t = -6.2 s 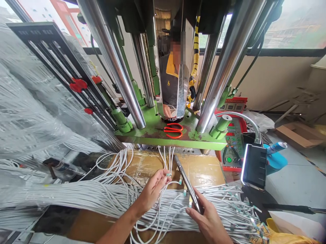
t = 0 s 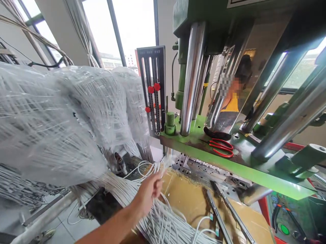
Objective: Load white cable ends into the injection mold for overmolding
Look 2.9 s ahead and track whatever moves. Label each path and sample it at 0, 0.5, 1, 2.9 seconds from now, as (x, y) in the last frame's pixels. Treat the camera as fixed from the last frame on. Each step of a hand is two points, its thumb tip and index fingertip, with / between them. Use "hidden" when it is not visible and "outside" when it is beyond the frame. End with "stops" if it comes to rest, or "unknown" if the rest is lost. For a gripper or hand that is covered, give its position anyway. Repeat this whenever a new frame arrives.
long steel connector-holding bar: (217, 216) (217, 216) (236, 225) hidden
small bunch of white cables: (154, 174) (159, 174) (145, 173) (145, 173)
small bunch of white cables: (201, 229) (201, 229) (203, 230) (195, 191)
left hand: (165, 172)/(167, 178) (168, 163)/(169, 159) (186, 186)/(187, 173) (199, 164)/(201, 164)

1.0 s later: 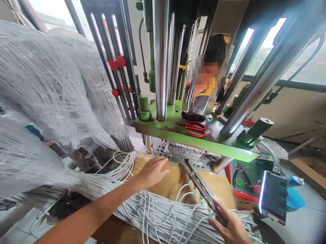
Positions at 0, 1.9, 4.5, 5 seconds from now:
small bunch of white cables: (181, 201) (175, 172) hidden (174, 173)
left hand: (167, 168)/(168, 157) (180, 148)/(181, 147) unknown
right hand: (211, 217)/(208, 200) (192, 152)/(186, 146) unknown

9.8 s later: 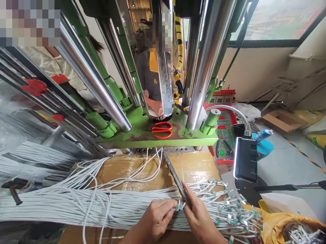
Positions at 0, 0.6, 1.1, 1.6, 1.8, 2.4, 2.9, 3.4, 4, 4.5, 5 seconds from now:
small bunch of white cables: (171, 207) (170, 203) (169, 202) (161, 194) (162, 196) (162, 196) (157, 193) (160, 191) (157, 186) stops
left hand: (172, 209)/(180, 208) (172, 209)/(179, 210) (172, 206)/(179, 207) (168, 194)/(167, 198) (167, 194)/(166, 203) (166, 193)/(168, 200) (166, 184)/(168, 183) (162, 182)/(170, 180) (160, 171)/(162, 168) (166, 173)/(170, 173) (166, 170)/(170, 171)
right hand: (185, 204)/(179, 182) (185, 203)/(180, 181) (185, 203)/(179, 183) (179, 205)/(178, 184) (179, 204)/(179, 184) (179, 204)/(180, 184) (179, 202)/(179, 183) (179, 202)/(180, 182) (181, 200)/(182, 182) stops

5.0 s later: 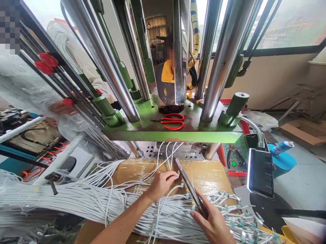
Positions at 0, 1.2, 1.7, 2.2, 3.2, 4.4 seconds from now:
long steel connector-holding bar: hidden hidden hidden hidden (183, 174) (203, 179)
small bunch of white cables: (166, 156) (165, 159) (163, 157) (150, 155) (164, 185) (111, 176)
small bunch of white cables: (167, 191) (177, 191) stops
left hand: (176, 176)/(180, 178) (169, 158)/(169, 154) (168, 157)/(168, 154) (154, 151)/(159, 152) (166, 190)/(169, 190) (103, 147)/(101, 144)

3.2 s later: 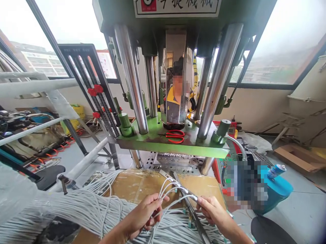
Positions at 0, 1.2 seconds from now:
long steel connector-holding bar: (180, 187) (198, 194)
long steel connector-holding bar: (193, 212) (192, 204)
small bunch of white cables: (164, 193) (114, 184)
left hand: (166, 198)/(167, 201) (111, 155)/(109, 152)
right hand: (197, 196)/(198, 210) (199, 230)/(198, 222)

